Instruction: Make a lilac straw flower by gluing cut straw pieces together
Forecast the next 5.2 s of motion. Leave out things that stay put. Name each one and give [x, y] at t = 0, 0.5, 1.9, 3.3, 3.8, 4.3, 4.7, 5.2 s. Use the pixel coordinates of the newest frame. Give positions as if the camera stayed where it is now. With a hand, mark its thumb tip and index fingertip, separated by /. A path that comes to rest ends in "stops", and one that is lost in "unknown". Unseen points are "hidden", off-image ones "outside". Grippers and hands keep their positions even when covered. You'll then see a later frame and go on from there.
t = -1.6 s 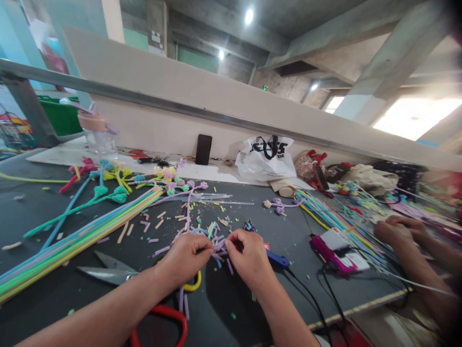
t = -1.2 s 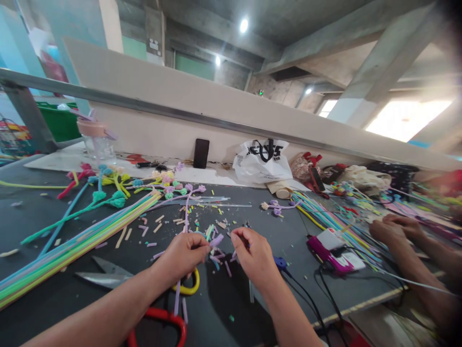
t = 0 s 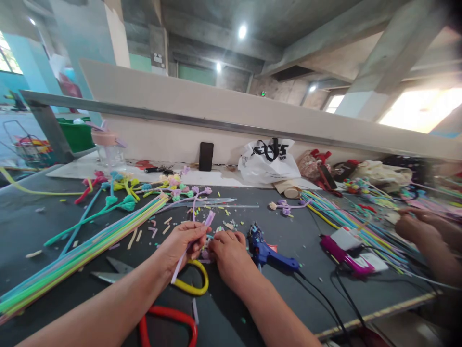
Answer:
lilac straw flower with stem: [201, 231] [204, 236] [206, 239] [211, 246] [214, 248] [214, 251] stops
left hand: [209, 229]/[209, 233] [210, 231]/[212, 237] [212, 236]/[215, 242] [216, 243]/[217, 248] [220, 247]/[218, 254] [220, 248]/[217, 259] [219, 251]/[217, 260] [220, 253]/[217, 261]
right hand: [216, 252]/[211, 253] [222, 246]/[214, 246] [227, 247]/[218, 244] [229, 239]/[228, 241] [233, 237]/[231, 242] [232, 238]/[231, 243] stops

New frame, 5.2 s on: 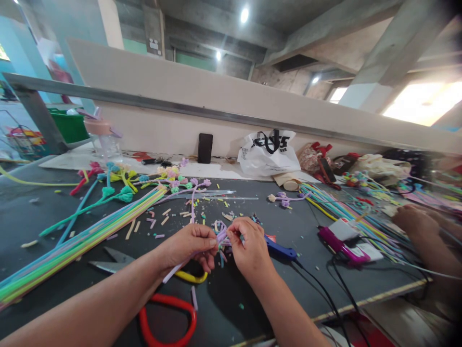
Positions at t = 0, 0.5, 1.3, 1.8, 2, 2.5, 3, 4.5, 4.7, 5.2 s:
right hand: [231, 231]/[230, 235] [232, 230]/[229, 226] [227, 235]/[226, 226] [228, 235]/[226, 227] [228, 237]/[225, 227] [228, 238]/[225, 231] [228, 241]/[226, 236] [240, 229]/[237, 226] [236, 231]/[233, 224] [234, 241]/[230, 228]

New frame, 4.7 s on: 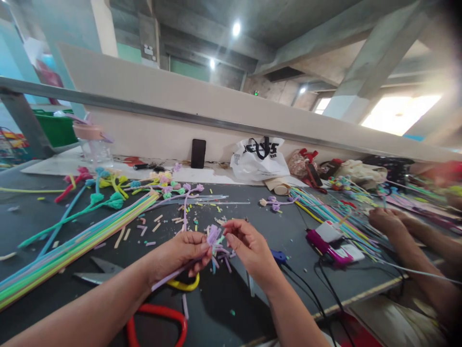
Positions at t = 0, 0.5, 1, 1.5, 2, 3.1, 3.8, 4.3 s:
lilac straw flower with stem: [204, 246] [206, 255] [207, 263] [210, 267] [213, 261] [206, 245] [195, 231] [195, 230]
short lilac straw piece: [214, 235] [217, 243] [219, 251] [222, 255] [224, 249] [217, 235] [203, 218] [203, 217]
left hand: [211, 246]/[208, 256] [209, 253]/[205, 264] [211, 260]/[209, 272] [213, 263]/[211, 276] [218, 265]/[214, 259] [211, 242]/[206, 251] [201, 227]/[200, 234] [201, 228]/[200, 235]
right hand: [226, 236]/[224, 229] [224, 245]/[220, 233] [221, 262]/[216, 239] [224, 268]/[218, 247] [222, 262]/[218, 245] [238, 241]/[232, 231] [234, 234]/[227, 235] [211, 243]/[204, 241]

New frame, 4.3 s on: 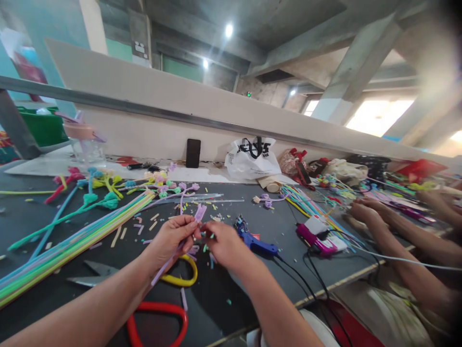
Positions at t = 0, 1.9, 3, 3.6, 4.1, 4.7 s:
lilac straw flower with stem: [193, 226] [198, 231] [199, 231] [201, 232] [202, 234] [205, 240]
blue hot glue gun: [253, 241] [248, 242] [256, 235] [269, 238] stops
short lilac straw piece: [201, 213] [208, 220] [208, 220] [209, 221] [211, 224] [214, 230]
short lilac straw piece: hidden [226, 258] [226, 258] [226, 258] [227, 256] [223, 239]
left hand: [199, 224]/[198, 230] [203, 228]/[200, 236] [204, 229]/[200, 236] [205, 230]/[201, 236] [205, 233]/[201, 240] [209, 239]/[205, 243]
right hand: [208, 238]/[202, 236] [240, 250]/[241, 247] [248, 241]/[253, 242] [242, 240]/[236, 238] [235, 256]/[231, 258] [226, 235]/[228, 236]

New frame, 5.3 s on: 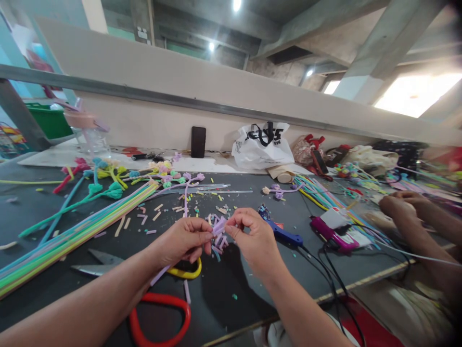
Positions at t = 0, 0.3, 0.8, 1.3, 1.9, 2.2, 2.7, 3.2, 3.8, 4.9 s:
lilac straw flower with stem: [209, 236] [210, 237] [211, 241] [211, 241] [209, 235] [211, 240] [216, 236] [234, 231] [218, 229] [204, 219]
blue hot glue gun: [279, 233] [279, 233] [279, 233] [279, 233] [279, 233] [279, 233] [279, 233] [279, 233] [279, 233] [271, 227]
short lilac straw piece: [218, 226] [219, 227] [219, 231] [219, 231] [219, 223] [222, 228] [227, 222] [247, 211] [227, 219] [209, 204]
short lilac straw piece: [222, 228] [222, 230] [221, 234] [222, 234] [222, 226] [224, 230] [229, 224] [250, 212] [229, 220] [210, 204]
left hand: [214, 235]/[212, 240] [214, 238]/[213, 242] [216, 242]/[214, 246] [216, 242]/[215, 246] [210, 233]/[209, 238] [214, 238]/[212, 245] [219, 237]/[216, 243] [226, 260]/[219, 262] [223, 230]/[220, 235] [207, 215]/[207, 219]
right hand: [228, 227]/[227, 229] [228, 226]/[227, 228] [228, 227]/[228, 229] [228, 228]/[228, 231] [229, 229]/[223, 214] [223, 244]/[216, 230] [219, 233]/[217, 232] [237, 218]/[240, 226] [220, 232]/[223, 245] [288, 237]/[279, 224]

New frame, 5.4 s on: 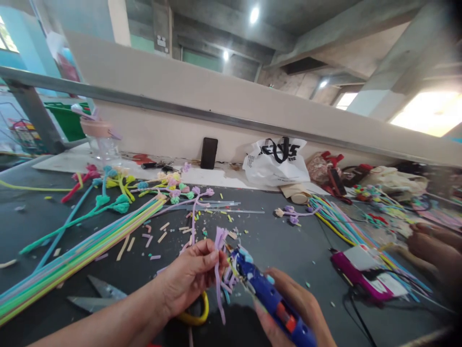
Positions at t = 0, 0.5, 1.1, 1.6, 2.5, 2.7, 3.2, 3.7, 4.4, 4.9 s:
lilac straw flower with stem: [218, 254] [219, 257] [219, 258] [226, 254] [223, 252] [220, 246] [224, 261] [219, 262] [218, 260] [229, 254]
blue hot glue gun: [271, 297] [269, 297] [265, 301] [292, 305] [272, 304] [298, 307] [285, 311] [289, 312] [296, 319] [306, 321]
short lilac straw piece: [221, 237] [222, 239] [222, 240] [230, 240] [229, 242] [227, 234] [229, 243] [224, 242] [224, 241] [237, 246]
short lilac straw piece: [224, 238] [225, 240] [225, 241] [233, 242] [231, 244] [229, 236] [232, 245] [227, 243] [227, 243] [239, 248]
left hand: [220, 254]/[214, 255] [220, 256]/[212, 260] [221, 256]/[212, 262] [231, 255]/[223, 267] [218, 258]/[216, 273] [225, 247]/[218, 259] [230, 261]/[225, 270] [221, 264]/[218, 272] [223, 259]/[217, 267] [221, 266]/[223, 275]
right hand: [261, 306]/[259, 300] [257, 305]/[262, 310] [261, 306]/[264, 313] [268, 303]/[275, 317] [258, 307]/[271, 328] [269, 297]/[280, 317] [265, 303]/[272, 322] [267, 308]/[273, 324] [271, 310]/[277, 327] [279, 312]/[286, 332]

